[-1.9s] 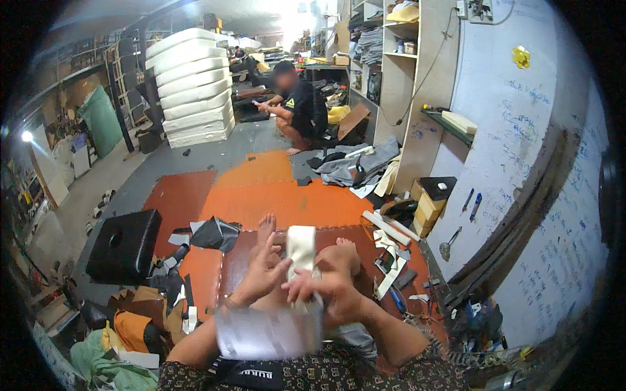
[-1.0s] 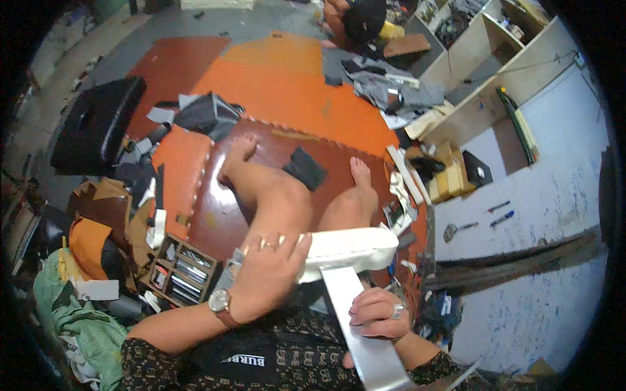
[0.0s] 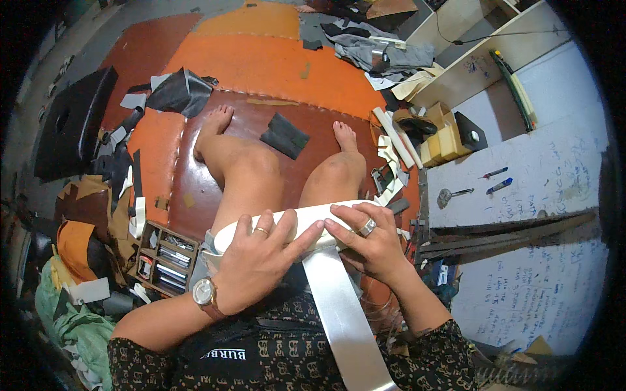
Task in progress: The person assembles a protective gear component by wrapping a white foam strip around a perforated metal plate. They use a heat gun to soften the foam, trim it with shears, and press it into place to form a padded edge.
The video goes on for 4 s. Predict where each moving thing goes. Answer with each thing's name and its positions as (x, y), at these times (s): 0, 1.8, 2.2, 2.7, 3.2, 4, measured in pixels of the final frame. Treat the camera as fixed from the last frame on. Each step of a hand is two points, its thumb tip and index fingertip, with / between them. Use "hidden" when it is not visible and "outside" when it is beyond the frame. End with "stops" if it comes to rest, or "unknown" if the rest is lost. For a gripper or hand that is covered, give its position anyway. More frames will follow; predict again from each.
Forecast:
white padded armrest with perforated metal bracket: (323, 262) (322, 271) (322, 269) (338, 255) (298, 221) (301, 203)
left hand: (287, 249)/(319, 223) (286, 264)/(319, 250) (292, 290)/(319, 255) (304, 250)/(320, 231) (297, 267)/(305, 240) (294, 257)/(300, 224)
right hand: (343, 250)/(327, 225) (335, 257)/(328, 254) (347, 322)/(348, 294) (330, 323)/(343, 280) (295, 276)/(303, 220) (317, 254)/(313, 246)

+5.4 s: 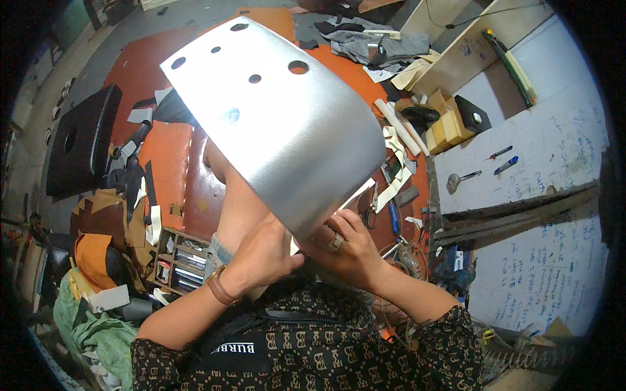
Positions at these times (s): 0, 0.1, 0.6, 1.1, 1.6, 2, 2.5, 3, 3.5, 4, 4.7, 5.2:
white padded armrest with perforated metal bracket: (308, 195) (299, 195) (295, 228) (296, 238) (290, 234) (271, 228) (284, 247) (279, 237) (282, 220) stops
left hand: (299, 256)/(301, 219) (302, 255)/(304, 221) (294, 244)/(302, 227) (296, 244)/(301, 227) (309, 236)/(311, 220) (295, 233)/(297, 221) (306, 238)/(297, 221) (302, 241)/(296, 219) (302, 238)/(294, 221) (313, 249)/(304, 215) (309, 254)/(303, 218) (304, 252)/(294, 196)
right hand: (317, 252)/(304, 241) (316, 251)/(305, 240) (325, 249)/(320, 227) (337, 238)/(332, 222) (337, 235)/(335, 225) (333, 232)/(328, 221) (333, 233)/(329, 224) (330, 229)/(327, 222) (332, 231)/(320, 220) (319, 235)/(309, 215) (326, 226)/(310, 213) (352, 196)/(365, 174)

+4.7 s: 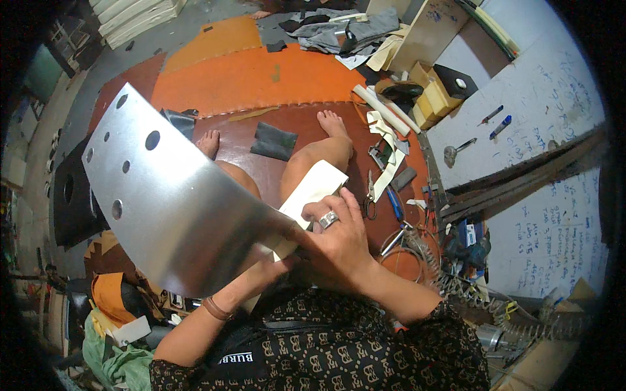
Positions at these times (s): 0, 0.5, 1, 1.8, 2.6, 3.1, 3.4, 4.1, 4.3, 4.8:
white padded armrest with perforated metal bracket: (259, 230) (263, 232) (258, 232) (274, 222) (272, 227) (264, 229) (265, 222) (259, 217) (266, 205) (278, 182)
metal shears: (370, 196) (370, 196) (370, 196) (370, 196) (370, 196) (370, 196) (370, 196) (370, 196) (368, 188) (383, 226)
left hand: (298, 262)/(287, 227) (294, 261)/(274, 207) (286, 258)/(260, 202) (292, 251)/(242, 194) (270, 225)/(257, 180) (277, 216)/(260, 179) (278, 215)/(265, 163) (276, 211)/(261, 183) (280, 208)/(267, 176) (302, 181)/(276, 130)
right hand: (310, 232)/(289, 222) (330, 196)/(340, 171) (303, 218)/(341, 161) (280, 222)/(302, 138) (277, 228)/(300, 157) (291, 207)/(303, 174) (288, 187)/(288, 157) (346, 129)/(348, 119) (367, 190)/(379, 185) (369, 231)/(374, 233)

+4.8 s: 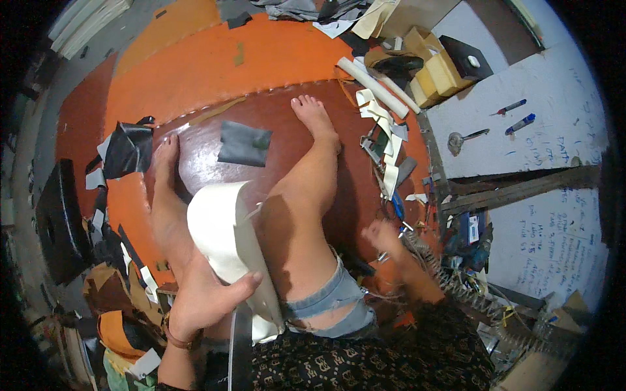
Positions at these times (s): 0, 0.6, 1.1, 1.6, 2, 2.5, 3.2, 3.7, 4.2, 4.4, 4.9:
white padded armrest with perforated metal bracket: (243, 279) (233, 295) (235, 293) (239, 290) (243, 288) (242, 284) (246, 283) stops
yellow pneumatic staple gun: (360, 266) (360, 266) (360, 266) (360, 266) hidden hidden hidden (348, 212) (361, 223) (357, 292) (335, 290)
left hand: (273, 277)/(227, 182) (200, 267)/(218, 231) (203, 280)/(210, 230) (214, 282)/(213, 232) (237, 275)/(229, 221) (262, 270)/(235, 222) (263, 268)/(233, 227) (264, 270)/(233, 228) (269, 268)/(235, 227) (268, 268)/(236, 227) (264, 271)/(248, 218)
right hand: (364, 233)/(369, 234) (340, 264)/(347, 263) (328, 224)/(343, 198) (245, 293)/(252, 252) (248, 275)/(257, 260) (255, 263)/(254, 249) (288, 214)/(292, 183) (350, 237)/(355, 225) (368, 245)/(363, 219) (371, 288)/(340, 259) (353, 291)/(312, 269)

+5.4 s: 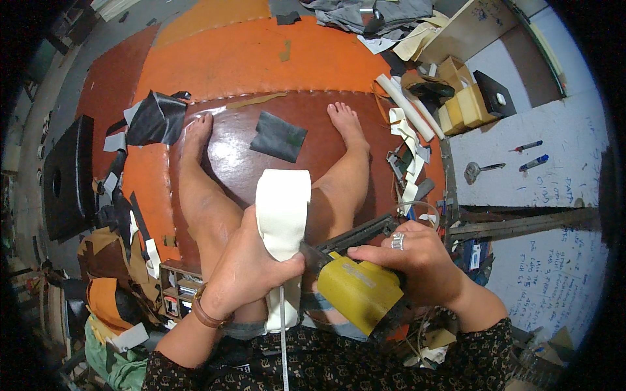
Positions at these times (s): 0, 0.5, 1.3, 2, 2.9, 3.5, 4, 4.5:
white padded armrest with perforated metal bracket: (284, 266) (283, 266) (277, 269) (240, 270) (224, 307) (215, 272) (218, 253) (235, 250)
yellow pneumatic staple gun: (360, 283) (356, 282) (390, 215) (352, 253) hidden hidden hidden hidden
left hand: (299, 256)/(292, 202) (302, 255)/(292, 205) (279, 279)/(241, 224) (176, 288)/(168, 241) (252, 301)/(228, 266) (269, 296)/(269, 257) (262, 288)/(257, 250) (269, 300)/(268, 264)
right hand: (379, 285)/(352, 256) (373, 287)/(357, 258) (388, 243)/(395, 217) (357, 257)/(359, 246) (171, 319)/(141, 261) (165, 276)/(157, 231) (290, 259)/(276, 253) (301, 260)/(283, 257)

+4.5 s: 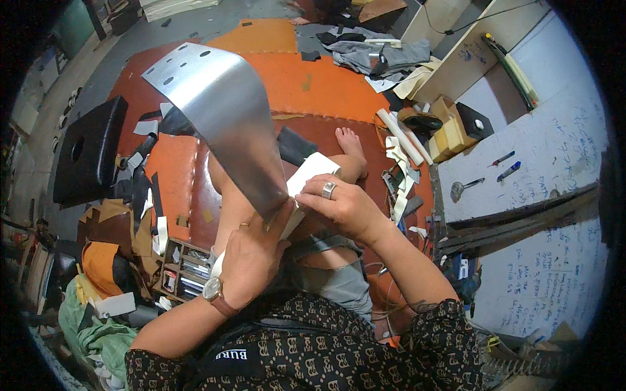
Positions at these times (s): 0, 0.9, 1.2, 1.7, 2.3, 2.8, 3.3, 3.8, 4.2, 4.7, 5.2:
white padded armrest with perforated metal bracket: (266, 191) (265, 195) (271, 190) (263, 192) (277, 192) (280, 187) (290, 182) (288, 185) (308, 193) (302, 195) (294, 190)
yellow pneumatic staple gun: hidden hidden hidden hidden (376, 240) (357, 249) (349, 245) (348, 245) (360, 253) (349, 250) (343, 247)
left hand: (282, 245)/(291, 201) (281, 248)/(294, 209) (269, 255)/(293, 220) (271, 254)/(296, 224) (271, 255)/(298, 226) (272, 254)/(296, 228) (275, 256)/(295, 234) (274, 256)/(292, 228) (272, 258)/(285, 236) (271, 258)/(285, 235) (271, 255)/(287, 229)
right hand: (315, 208)/(302, 200) (319, 218)/(304, 207) (333, 212)/(326, 201) (334, 286)/(340, 285) (364, 258)/(369, 258) (349, 281)/(352, 257) (340, 275)/(342, 255) (338, 274)/(340, 254) (342, 279)/(346, 257) (337, 278)/(340, 260) (335, 276)/(337, 260)

